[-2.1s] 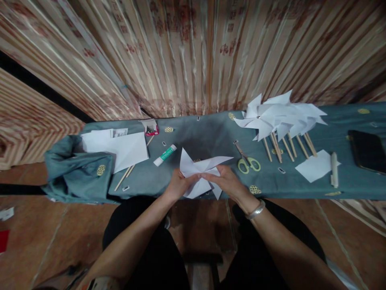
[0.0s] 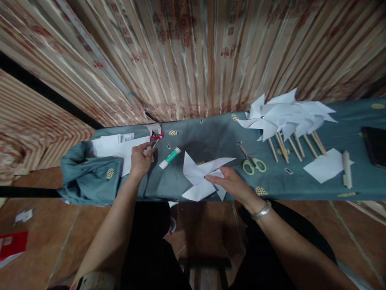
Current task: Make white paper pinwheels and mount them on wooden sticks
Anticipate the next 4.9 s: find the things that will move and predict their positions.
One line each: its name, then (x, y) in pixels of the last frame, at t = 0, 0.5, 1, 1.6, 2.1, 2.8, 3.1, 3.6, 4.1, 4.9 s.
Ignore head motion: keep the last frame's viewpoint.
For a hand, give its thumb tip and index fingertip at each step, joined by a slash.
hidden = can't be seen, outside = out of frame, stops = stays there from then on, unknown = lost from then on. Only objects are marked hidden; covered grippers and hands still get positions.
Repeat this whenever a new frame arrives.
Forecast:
white paper pinwheel: (203, 177) (206, 176) (207, 176) (214, 179) (212, 185) (212, 188) stops
wooden stick: (149, 152) (156, 145) (158, 137) (182, 155) (205, 173) (209, 175) (212, 177) stops
left hand: (152, 150)/(151, 144) (157, 146)/(159, 142) (165, 133)/(167, 130) (199, 168)/(198, 167) (206, 179)/(204, 176) (209, 180)/(210, 177) (211, 180)/(213, 180) (212, 181)/(213, 183) (213, 184)/(212, 188) (214, 184)/(212, 187)
right hand: (204, 176)/(203, 173) (207, 176)/(204, 172) (208, 175)/(206, 172) (216, 180)/(211, 176) (216, 186)/(215, 186) (219, 190)/(216, 184) (220, 190)/(216, 182) (220, 191)/(217, 184) stops

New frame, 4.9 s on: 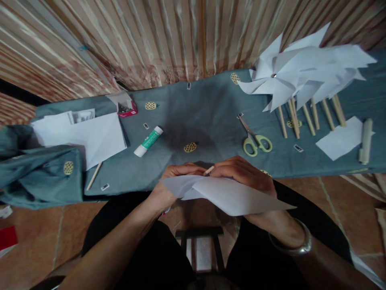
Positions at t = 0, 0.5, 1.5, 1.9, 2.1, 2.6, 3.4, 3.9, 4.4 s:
white paper pinwheel: (204, 184) (203, 185) (204, 187) (204, 187) (204, 187) (206, 182) (199, 189) (194, 195) (198, 200)
wooden stick: (207, 172) (208, 172) (208, 173) (208, 173) (208, 173) (209, 170) (174, 236) (173, 250) (177, 237)
left hand: (206, 178)/(205, 182) (205, 179)/(206, 182) (204, 179)/(206, 176) (205, 179)/(207, 179) (205, 178)/(206, 178) (208, 182)/(205, 180) (207, 200)/(199, 190) (198, 209)/(195, 199) (194, 216)/(190, 199)
right hand: (215, 192)/(209, 180) (212, 194)/(209, 181) (215, 190)/(209, 181) (216, 189)/(209, 181) (213, 194)/(210, 182) (214, 181)/(210, 177) (202, 188)/(200, 184) (196, 197)/(195, 190) (206, 202)/(205, 201)

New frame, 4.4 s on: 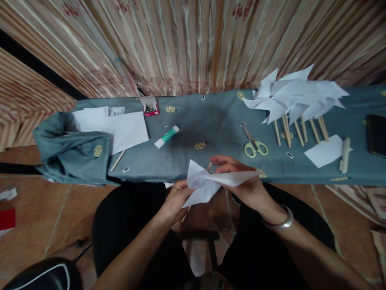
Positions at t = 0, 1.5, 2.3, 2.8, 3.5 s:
white paper pinwheel: (208, 180) (212, 184) (208, 173) (206, 169) (207, 169)
wooden stick: (189, 206) (214, 174) (197, 202) stops
left hand: (205, 190)/(200, 182) (213, 189)/(205, 184) (210, 191)/(205, 186) (208, 185)/(204, 183) (210, 188)/(203, 184)
right hand: (215, 179)/(214, 179) (222, 186)/(219, 181) (210, 170)/(210, 172) stops

